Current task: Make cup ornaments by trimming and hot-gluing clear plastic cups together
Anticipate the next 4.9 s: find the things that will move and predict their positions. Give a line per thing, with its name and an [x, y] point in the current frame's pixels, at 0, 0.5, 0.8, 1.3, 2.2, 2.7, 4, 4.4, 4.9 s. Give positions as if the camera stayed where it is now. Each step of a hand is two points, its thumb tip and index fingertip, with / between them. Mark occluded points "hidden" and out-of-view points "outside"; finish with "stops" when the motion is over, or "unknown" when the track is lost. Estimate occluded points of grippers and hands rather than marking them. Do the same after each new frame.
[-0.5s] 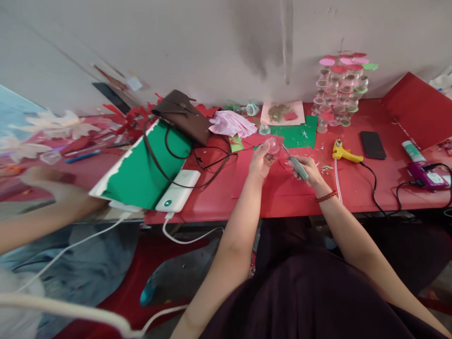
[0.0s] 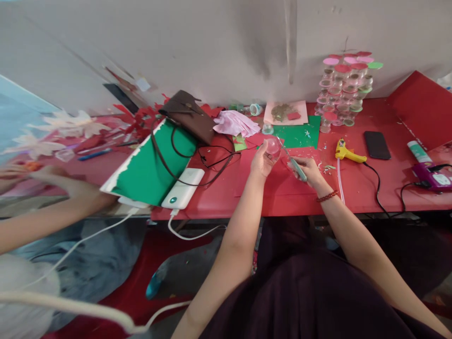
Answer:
clear plastic cup with red paper cover: [273, 148] [271, 148] [275, 148] [277, 148] [274, 147] [272, 148] [287, 153] [286, 153] [286, 149]
grey-green handled scissors: [295, 164] [297, 163] [298, 162] [299, 162] [296, 164] [295, 166] [307, 163] stops
left hand: [267, 138]/[268, 143] [269, 142]/[267, 142] [272, 145]/[270, 144] [274, 145]/[272, 145] [271, 143]/[268, 144] [269, 141]/[267, 143] [286, 146]/[284, 145] [284, 146]/[281, 145] [283, 147]/[279, 146]

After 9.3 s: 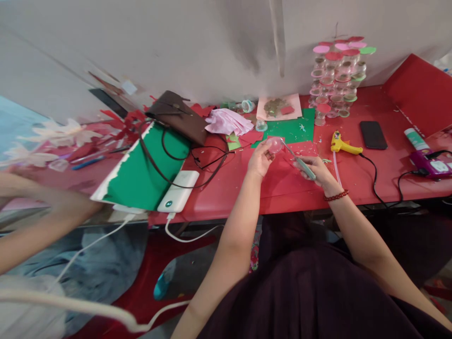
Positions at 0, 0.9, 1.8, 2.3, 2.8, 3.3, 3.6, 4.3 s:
grey-green handled scissors: [299, 162] [301, 161] [300, 164] [301, 162] [310, 150] [307, 155] [305, 157] [312, 149]
right hand: [293, 165]/[291, 162] [294, 164]/[294, 162] [293, 166]/[291, 164] [295, 161]/[295, 161] [309, 148]/[305, 155] [315, 145]/[301, 158] [312, 148]/[297, 160] [313, 145]/[302, 151]

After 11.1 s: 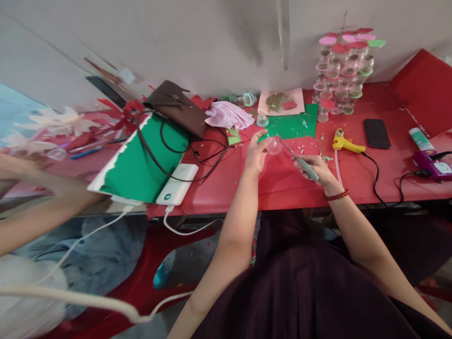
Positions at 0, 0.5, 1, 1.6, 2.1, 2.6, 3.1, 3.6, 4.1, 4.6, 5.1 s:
clear plastic cup with red paper cover: [274, 146] [272, 146] [276, 149] [275, 148] [274, 148] [272, 149] [269, 142] [261, 138] [278, 142] [294, 147] [284, 148]
grey-green handled scissors: [301, 162] [300, 162] [302, 161] [302, 161] [300, 161] [300, 163] [302, 159] [298, 149] [300, 151] [304, 154] [308, 157]
left hand: [270, 138]/[265, 132] [269, 138]/[263, 130] [274, 142]/[270, 130] [272, 141]/[268, 128] [272, 142]/[268, 128] [270, 143]/[266, 127] [264, 138]/[260, 125] [257, 136]/[264, 131] [270, 133]/[276, 132] [298, 147]/[296, 138] [282, 138]/[284, 134]
right hand: [294, 164]/[290, 162] [293, 165]/[290, 163] [295, 163]/[293, 162] [295, 164]/[292, 162] [294, 165]/[290, 163] [293, 166]/[291, 165] [295, 157]/[296, 152] [304, 153]/[302, 151] [293, 150]/[291, 145] [292, 151]/[295, 141] [277, 186]/[272, 188]

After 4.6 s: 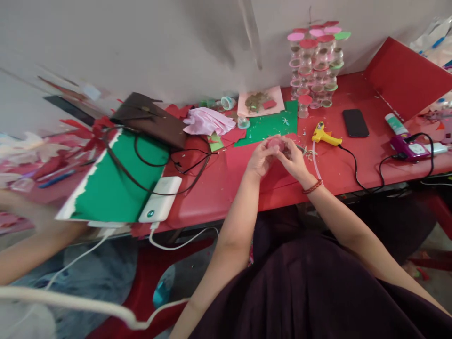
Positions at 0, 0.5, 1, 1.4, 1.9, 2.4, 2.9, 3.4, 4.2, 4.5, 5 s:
clear plastic cup with red paper cover: [275, 145] [266, 147] [269, 143] [282, 140] [281, 141] [283, 139] [283, 138] [285, 137] [282, 143] stops
left hand: [278, 145]/[277, 136] [263, 137]/[265, 133] [269, 138]/[267, 134] [285, 140]/[282, 133] [285, 144]/[282, 134] [285, 143]/[282, 133] [285, 143]/[279, 138] [282, 140]/[278, 146] [283, 145]/[278, 139] stops
right hand: [274, 149]/[276, 139] [263, 186]/[259, 188] [276, 150]/[275, 138] [283, 145]/[286, 139] [284, 146]/[285, 140] [286, 142]/[286, 137] [286, 142]/[286, 135] [289, 139]/[288, 134] [282, 149]/[284, 142] stops

